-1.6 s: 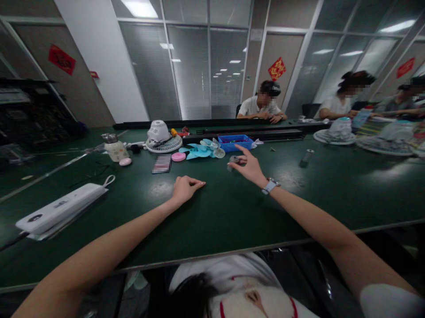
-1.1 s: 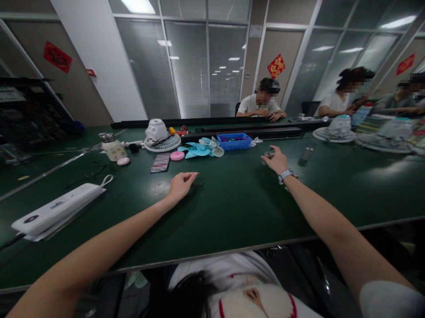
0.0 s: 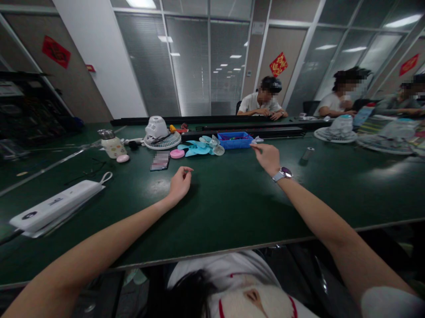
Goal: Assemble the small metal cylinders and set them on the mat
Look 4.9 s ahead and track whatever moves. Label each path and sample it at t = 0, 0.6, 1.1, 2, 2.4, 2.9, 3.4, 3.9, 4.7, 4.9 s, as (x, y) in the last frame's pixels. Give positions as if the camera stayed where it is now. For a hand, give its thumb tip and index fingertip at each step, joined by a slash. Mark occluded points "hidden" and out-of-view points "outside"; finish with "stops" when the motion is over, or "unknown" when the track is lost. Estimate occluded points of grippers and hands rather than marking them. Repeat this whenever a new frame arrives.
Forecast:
small metal cylinder: (267, 158) (267, 158) (269, 155) (214, 182) (211, 181) (265, 154) (266, 156) stops
left hand: (189, 173)/(192, 171) (190, 173)/(192, 171) (191, 173)/(193, 171) (209, 179)/(210, 177) (202, 174)/(202, 173) (202, 181)/(201, 178) (190, 172)/(194, 172) (187, 173)/(190, 177) stops
right hand: (254, 148)/(250, 146) (270, 149)/(267, 147) (263, 156)/(267, 150) (205, 191)/(201, 172) (205, 191)/(205, 163) (259, 152)/(268, 141) (243, 156)/(249, 144) (204, 190)/(195, 189) (272, 150)/(268, 145) (272, 149)/(267, 145)

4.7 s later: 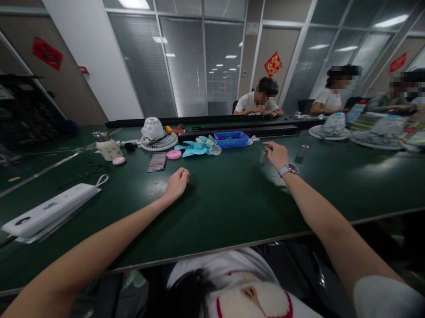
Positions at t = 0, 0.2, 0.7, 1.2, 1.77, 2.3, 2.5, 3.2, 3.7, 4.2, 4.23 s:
small metal cylinder: (263, 156) (263, 156) (266, 152) (250, 156) (209, 181) (207, 182) (207, 181) (267, 154) stops
tiny metal pin: hidden hidden hidden hidden hidden (200, 170) (199, 173) (197, 181) (197, 181) hidden hidden
left hand: (186, 174)/(189, 177) (186, 174)/(189, 177) (187, 173)/(190, 177) (187, 173)/(191, 177) (205, 177)/(206, 176) (198, 170)/(198, 171) (198, 178)/(198, 181) (195, 173)/(197, 176) (191, 172)/(191, 173) stops
right hand: (268, 148)/(264, 144) (267, 148)/(263, 144) (261, 151)/(264, 144) (246, 158)/(246, 155) (203, 190)/(207, 182) (204, 190)/(210, 182) (204, 188)/(211, 180) (263, 155)/(270, 154) (209, 185)/(202, 174) (206, 186)/(197, 187) (207, 184)/(198, 185)

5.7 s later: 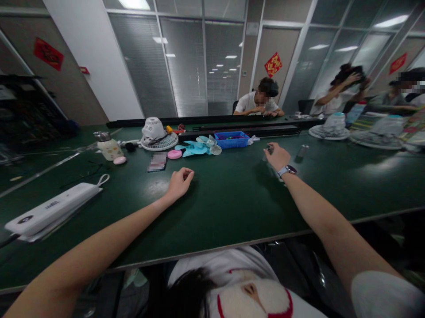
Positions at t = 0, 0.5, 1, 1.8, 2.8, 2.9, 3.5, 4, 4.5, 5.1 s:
small metal cylinder: (268, 152) (265, 153) (209, 181) (207, 183) (256, 152) (266, 152) (266, 155) stops
left hand: (193, 173)/(193, 174) (193, 173)/(193, 174) (207, 178)/(208, 174) (207, 178)/(205, 178) (195, 172)/(197, 175) (193, 170)/(195, 175) (186, 172)/(192, 174) (184, 174)/(189, 180) stops
right hand: (265, 150)/(270, 144) (257, 153)/(262, 155) (202, 189)/(206, 185) (201, 193)/(204, 187) (250, 151)/(255, 152) (259, 151)/(266, 152) (233, 157)/(235, 147) (200, 191)/(193, 184) (248, 146)/(246, 142) (269, 148)/(267, 147)

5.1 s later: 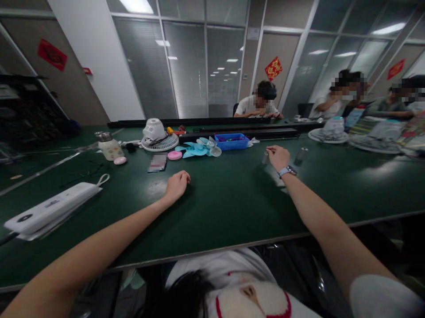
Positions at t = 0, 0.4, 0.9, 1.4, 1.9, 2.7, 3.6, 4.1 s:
small metal cylinder: (265, 158) (265, 158) (269, 157) (209, 179) (207, 184) (229, 161) (266, 158) (266, 158)
left hand: (185, 176)/(190, 181) (185, 175)/(190, 181) (186, 176)/(190, 181) (204, 177)/(207, 172) (207, 178)/(207, 178) (200, 180)/(199, 180) (188, 172)/(193, 172) (186, 173)/(192, 175)
right hand: (268, 150)/(267, 149) (268, 151)/(268, 152) (262, 158)/(268, 156) (205, 188)/(205, 179) (202, 193)/(203, 183) (225, 164)/(229, 160) (210, 178)/(206, 166) (201, 188)/(197, 187)

